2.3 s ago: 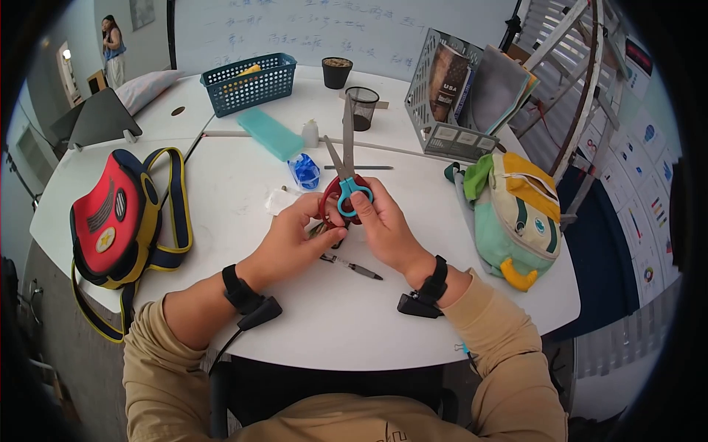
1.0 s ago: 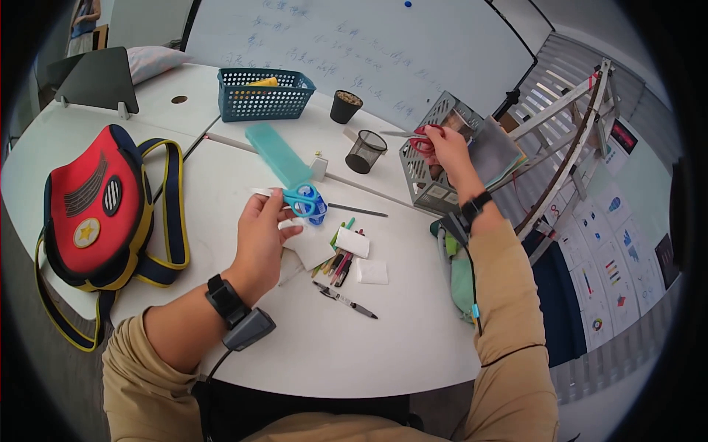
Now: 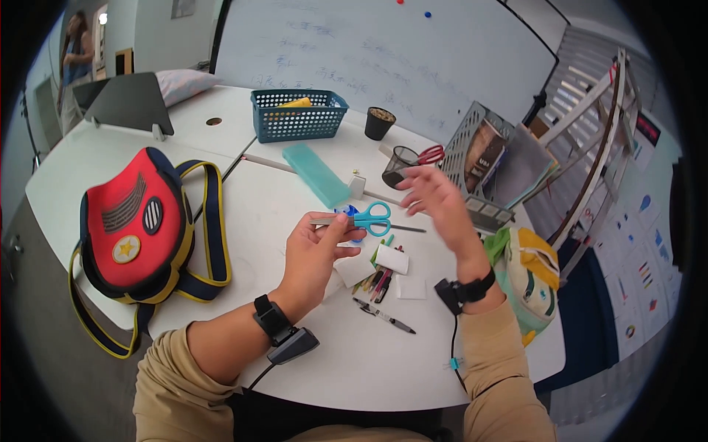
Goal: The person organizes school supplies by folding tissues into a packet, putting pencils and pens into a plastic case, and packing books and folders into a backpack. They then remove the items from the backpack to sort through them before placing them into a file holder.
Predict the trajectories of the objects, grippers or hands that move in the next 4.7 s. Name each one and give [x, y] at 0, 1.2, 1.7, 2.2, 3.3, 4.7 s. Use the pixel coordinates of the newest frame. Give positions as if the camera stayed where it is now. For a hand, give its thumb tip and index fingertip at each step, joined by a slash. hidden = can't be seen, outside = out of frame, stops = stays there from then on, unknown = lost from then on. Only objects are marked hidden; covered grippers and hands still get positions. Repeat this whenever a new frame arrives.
small blue scissors: [366, 220] [425, 150] [414, 207] stops
blue tissue packet: [350, 215] [350, 215] [350, 215] [350, 215] [362, 218] [367, 222]
left hand: [343, 215]/[343, 217] [348, 227]/[349, 233] [339, 220]/[340, 227] [348, 237]/[347, 220] [360, 230]/[360, 223] [354, 233]/[361, 229]
right hand: [413, 185]/[407, 174] [424, 150]/[432, 146] [409, 176]/[412, 173] [397, 261]/[398, 242] [400, 265]/[407, 250] [396, 270]/[404, 256]

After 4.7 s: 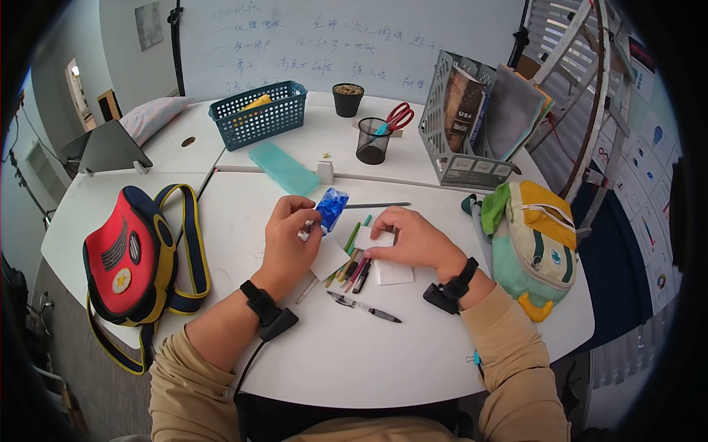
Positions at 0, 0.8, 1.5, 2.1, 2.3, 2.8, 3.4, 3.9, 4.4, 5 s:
black mesh pen cup: [373, 141] [370, 152] [368, 195] stops
blue tissue packet: [331, 209] [318, 209] [320, 209] [345, 216] [346, 232] [353, 243] [355, 253] [358, 247] [356, 240] [336, 213]
left hand: [315, 225]/[319, 219] [303, 222]/[307, 214] [305, 222]/[310, 212] [339, 248]/[345, 236] [337, 249]/[327, 199] [341, 259]/[350, 218] [347, 272]/[355, 222] [338, 249]/[344, 229] [331, 241]/[333, 233] [307, 220]/[308, 216]
right hand: [369, 256]/[377, 238] [378, 154]/[384, 149] [383, 202]/[385, 195] [355, 232]/[359, 216] [362, 236]/[357, 228] [354, 245]/[348, 226] [358, 246]/[356, 228] [357, 238]/[360, 222] [362, 235]/[363, 220] [368, 215]/[370, 201]

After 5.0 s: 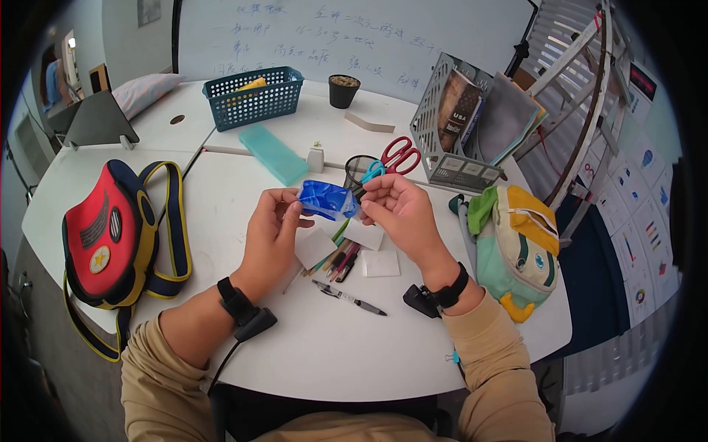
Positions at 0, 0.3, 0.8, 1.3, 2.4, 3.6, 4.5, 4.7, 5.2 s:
blue tissue packet: [327, 200] [323, 198] [326, 203] [331, 213] [339, 226] [333, 239] [332, 242] [330, 232] [322, 227]
folded white tissue: [364, 233] [360, 233] [372, 226] [373, 219] [363, 226] [350, 237] [345, 240] [339, 230] [333, 224]
left hand: [299, 205]/[300, 201] [296, 204]/[294, 199] [304, 212]/[301, 203] [310, 219]/[308, 211] [332, 245]/[322, 207] [342, 262]/[328, 218] [339, 263]/[328, 220] [329, 254]/[319, 218] [327, 249]/[311, 213]
right hand: [362, 204]/[364, 190] [359, 233]/[365, 221] [377, 238]/[387, 224] [384, 230]/[386, 219] [373, 228]/[376, 226] [358, 246]/[361, 241] [363, 240]/[362, 236] [366, 248]/[371, 233] [388, 274]/[398, 254]

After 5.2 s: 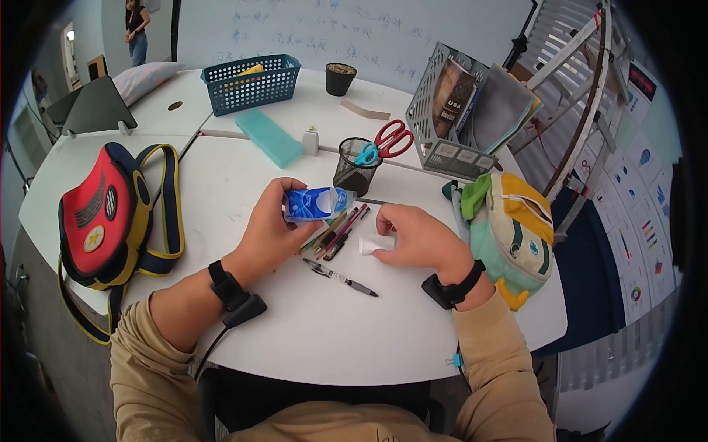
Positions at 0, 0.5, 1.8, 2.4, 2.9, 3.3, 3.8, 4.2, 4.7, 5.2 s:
blue tissue packet: [314, 204] [315, 206] [329, 223] [327, 220] [324, 215] [324, 215] [325, 222] [323, 215] [315, 219] [311, 220]
folded white tissue: [376, 244] [377, 241] [364, 223] [361, 216] [355, 211] [351, 213] [345, 224] [342, 217] [330, 222] [318, 213]
left hand: [318, 226]/[303, 190] [323, 226]/[304, 190] [332, 245]/[328, 208] [331, 245]/[327, 207] [330, 241]/[323, 200] [329, 240]/[323, 198] [332, 247]/[327, 205] [328, 241]/[321, 198] [333, 242]/[321, 200] [320, 231]/[310, 196]
right hand: [380, 254]/[390, 234] [385, 257]/[386, 239] [369, 231]/[362, 220] [364, 227]/[358, 213] [358, 224]/[362, 192] [363, 214]/[365, 205] [348, 231]/[355, 214] [349, 227]/[349, 195] [345, 234]/[344, 229] [342, 240]/[342, 237]

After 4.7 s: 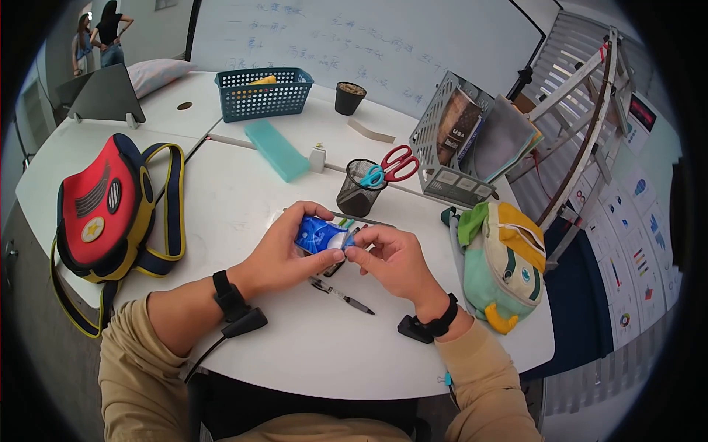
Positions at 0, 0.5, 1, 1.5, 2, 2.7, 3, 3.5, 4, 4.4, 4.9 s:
blue tissue packet: [322, 235] [317, 236] [324, 240] [293, 193] [284, 189] [341, 259] [343, 265] [344, 269] [345, 269] [345, 265] [342, 257]
folded white tissue: [337, 240] [327, 230] [340, 240] [306, 189] [297, 183] [357, 261] hidden hidden hidden hidden hidden
folded white tissue: hidden hidden hidden [305, 242] [300, 243] [394, 257] [385, 273] [378, 276] [383, 278] [381, 276] [375, 265]
left hand: [338, 259]/[328, 218] [325, 248]/[318, 213] [333, 268]/[326, 210] [305, 213]/[285, 177] [297, 206]/[274, 176] [342, 283]/[341, 243] [344, 291]/[346, 249] [345, 294]/[349, 254] [346, 294]/[351, 254] [347, 291]/[352, 251] [344, 279]/[344, 240]
right hand: [349, 252]/[348, 248] [346, 258]/[346, 255] [358, 236]/[356, 224] [330, 259]/[326, 238] [322, 259]/[314, 239] [393, 277]/[402, 263] [390, 287]/[393, 278] [387, 286]/[385, 274] [386, 289]/[382, 272] [384, 284]/[381, 261] [384, 267]/[386, 266]

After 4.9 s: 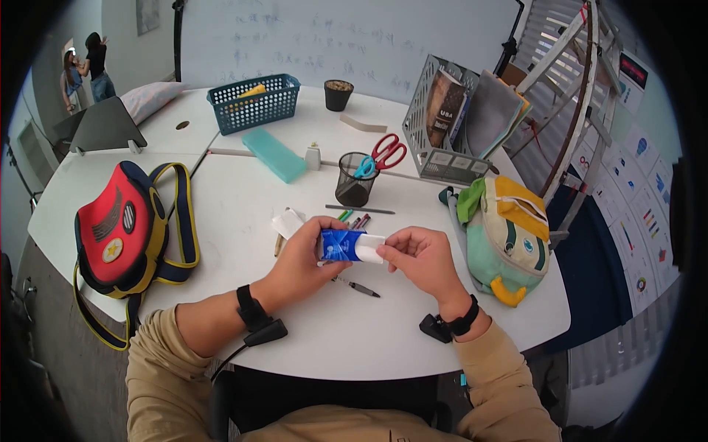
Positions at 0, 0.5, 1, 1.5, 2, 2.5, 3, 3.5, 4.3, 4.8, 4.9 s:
blue tissue packet: [341, 245] [344, 247] [341, 246] [346, 243] [346, 245] [343, 243] [343, 244] [345, 248] [335, 231] [256, 174] [257, 175]
folded white tissue: [371, 249] [365, 250] [361, 246] [362, 242] [364, 245] [361, 242] [360, 244] [364, 248] [350, 228] [266, 161] [265, 162]
left hand: [345, 266]/[340, 230] [350, 267]/[345, 230] [348, 267]/[342, 230] [348, 265]/[341, 229] [350, 265]/[343, 226] [350, 263]/[341, 227] [347, 264]/[340, 227] [350, 269]/[344, 231] [342, 254]/[331, 217] [273, 178]/[253, 170] [273, 179]/[253, 171]
right hand: [380, 250]/[383, 250] [379, 253]/[382, 237] [374, 258]/[377, 250] [389, 240]/[393, 235] [374, 258]/[366, 243] [374, 258]/[366, 239] [369, 263]/[366, 249] [371, 259]/[366, 241] [376, 260]/[372, 235] [313, 247]/[319, 229] [293, 251]/[310, 229]

